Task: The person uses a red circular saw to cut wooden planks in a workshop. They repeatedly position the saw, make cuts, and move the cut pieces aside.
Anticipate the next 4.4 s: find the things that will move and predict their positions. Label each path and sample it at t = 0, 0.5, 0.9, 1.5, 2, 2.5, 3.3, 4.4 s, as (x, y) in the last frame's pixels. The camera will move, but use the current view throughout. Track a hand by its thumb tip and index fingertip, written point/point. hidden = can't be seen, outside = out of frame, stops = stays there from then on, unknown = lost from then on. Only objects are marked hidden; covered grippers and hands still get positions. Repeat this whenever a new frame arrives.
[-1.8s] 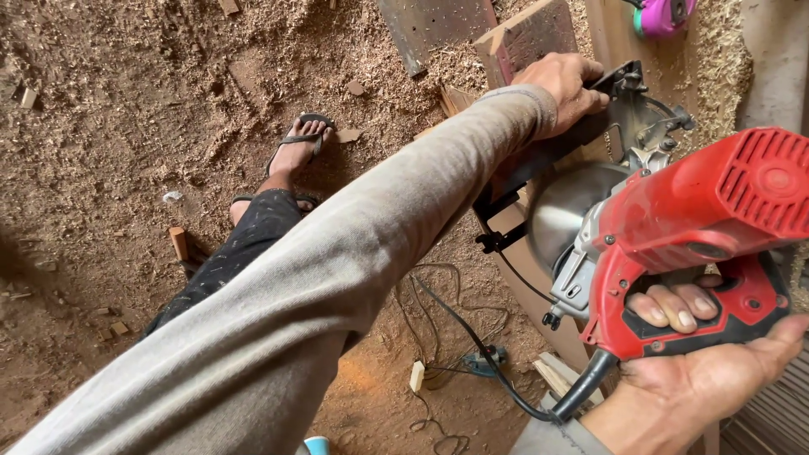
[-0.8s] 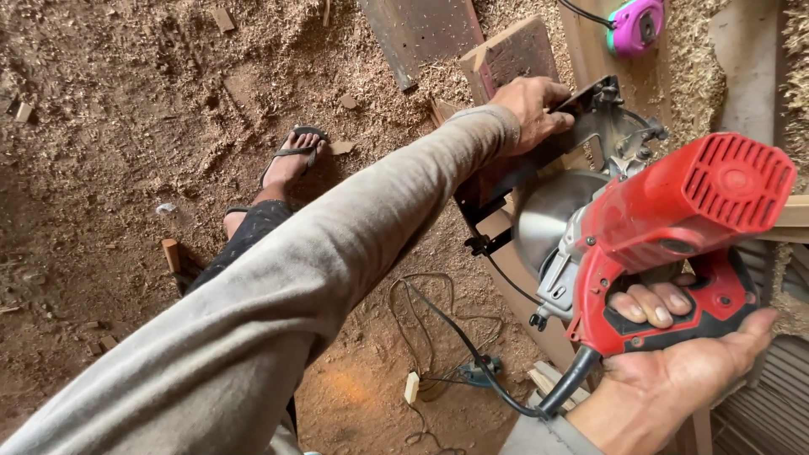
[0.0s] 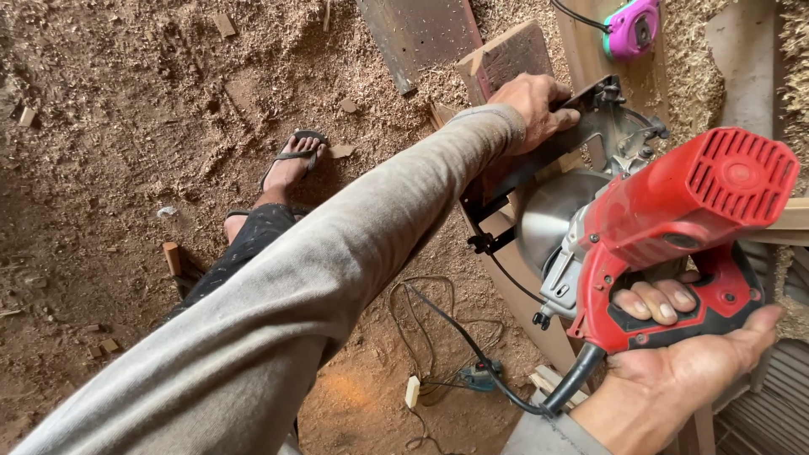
red circular saw: (647, 227) (644, 224) (644, 222) (646, 216) (654, 207) (648, 208) (633, 206) (633, 206)
left hand: (576, 116)/(571, 100) (570, 113)/(566, 111) (574, 112)/(562, 107) (578, 108)/(559, 108) (591, 97)/(561, 93) (592, 93)/(553, 99) (587, 96)/(558, 113) (569, 111)/(541, 121)
right hand: (779, 312)/(693, 283) (774, 306)/(691, 283) (779, 307)/(694, 287) (783, 300)/(697, 282) (795, 285)/(709, 287) (791, 278)/(701, 280) (765, 273)/(689, 275) (767, 274)/(685, 267)

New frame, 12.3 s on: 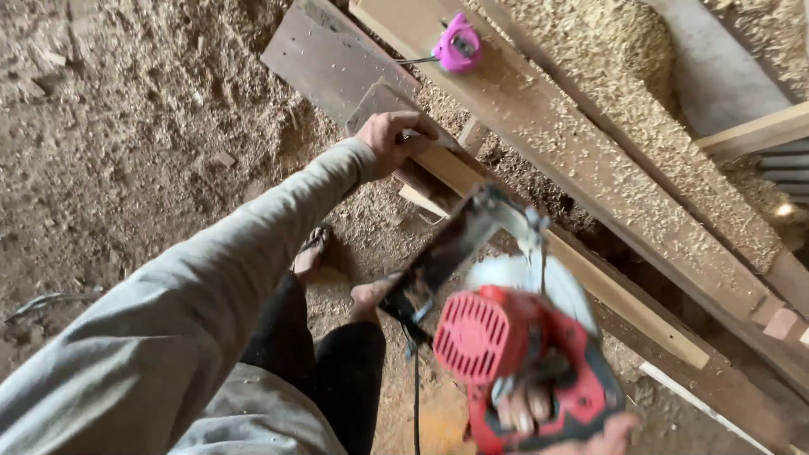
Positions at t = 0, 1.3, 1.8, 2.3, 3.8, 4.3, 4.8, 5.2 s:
red circular saw: hidden (513, 231) (511, 231) (498, 232) stops
short pale wooden plank: (562, 255) (481, 176) (480, 176) (482, 175) (470, 182) (470, 183) (465, 186) (456, 187)
left hand: (427, 139)/(434, 138) (469, 137)/(473, 124) (468, 131)/(465, 102) (467, 130)/(461, 98) (460, 131)/(460, 106) (461, 131)/(460, 103) (458, 141)/(456, 119) (443, 149)/(452, 127)

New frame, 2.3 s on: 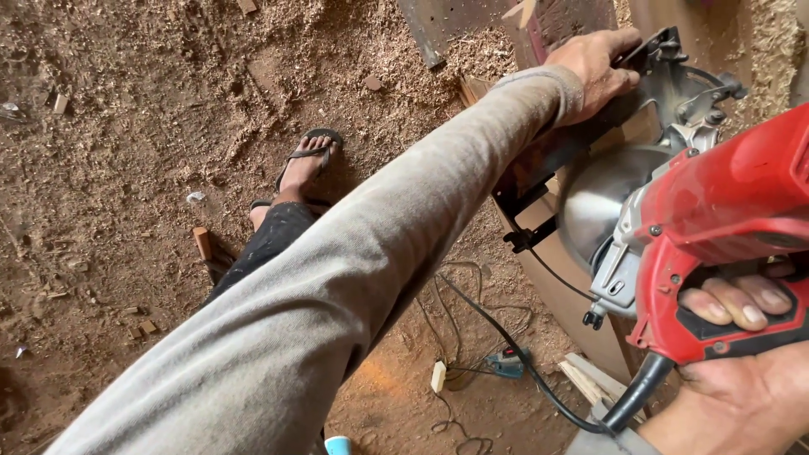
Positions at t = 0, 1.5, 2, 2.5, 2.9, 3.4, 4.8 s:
left hand: (627, 77)/(637, 32) (632, 73)/(643, 41) (632, 74)/(645, 36) (631, 84)/(636, 55) (619, 86)/(642, 62) (620, 84)/(638, 63) (618, 82)/(618, 68)
right hand: outside/(791, 291) outside/(788, 283) (806, 279)/(786, 288) outside/(787, 291) outside/(789, 287) outside/(790, 285) (801, 267)/(784, 271)

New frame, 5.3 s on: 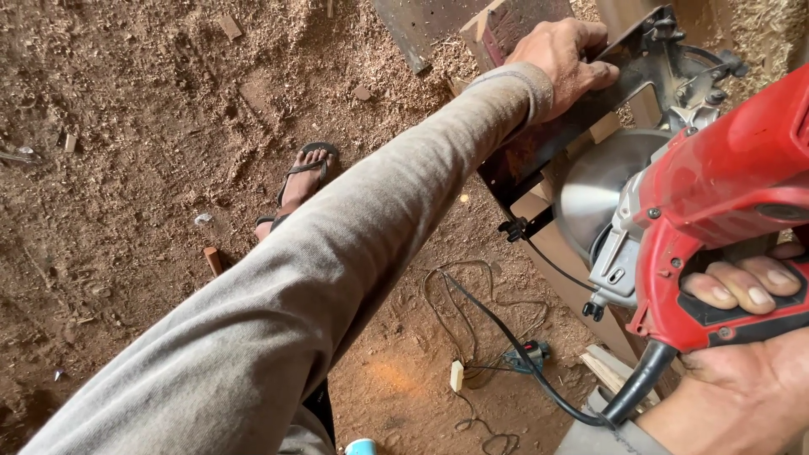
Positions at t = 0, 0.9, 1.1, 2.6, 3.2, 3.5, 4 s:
red circular saw: (688, 198) (691, 194) (692, 195) (617, 181) (619, 177) (622, 174) (622, 167)
short pale wooden plank: (604, 126) (596, 132) (593, 134) (730, 359) (727, 358) (728, 360) (721, 358)
left hand: (616, 69)/(600, 28) (624, 62)/(597, 66) (624, 60)/(590, 68) (590, 79)/(569, 74) (587, 74)/(567, 73) (588, 66)/(569, 64) (585, 66)/(567, 65)
right hand: outside/(795, 265) outside/(798, 290) outside/(801, 288) outside/(767, 250) outside/(763, 240) outside/(781, 231) outside/(760, 228)

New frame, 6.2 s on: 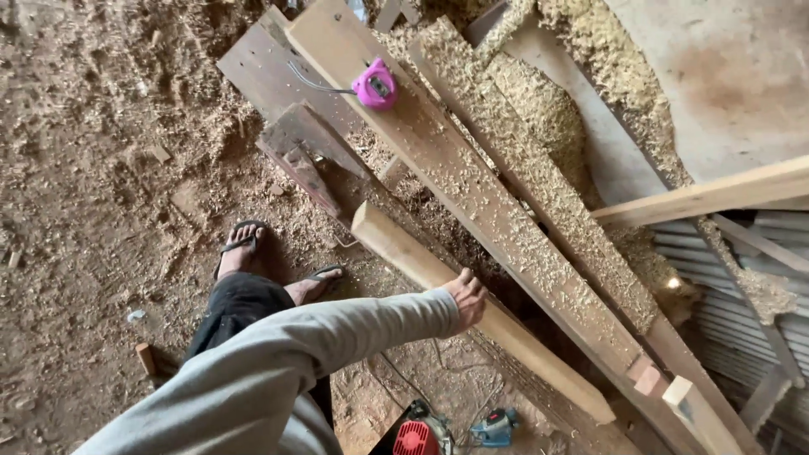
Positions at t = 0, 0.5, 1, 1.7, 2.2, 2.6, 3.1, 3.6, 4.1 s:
red circular saw: (412, 436) (399, 389) (380, 323) (365, 262) (374, 263) (366, 259) stops
short pale wooden plank: (483, 313) (450, 288) (458, 282) (389, 222) (402, 214) (388, 212) (388, 212) (391, 212) (382, 212)
left hand: (477, 310)/(476, 304) (432, 260)/(442, 257) (357, 168)/(365, 173) (380, 179)/(382, 148) (391, 171)/(393, 142) (379, 166)/(387, 151) (379, 167)/(383, 143) (382, 168)/(383, 141) (372, 167)/(376, 144)

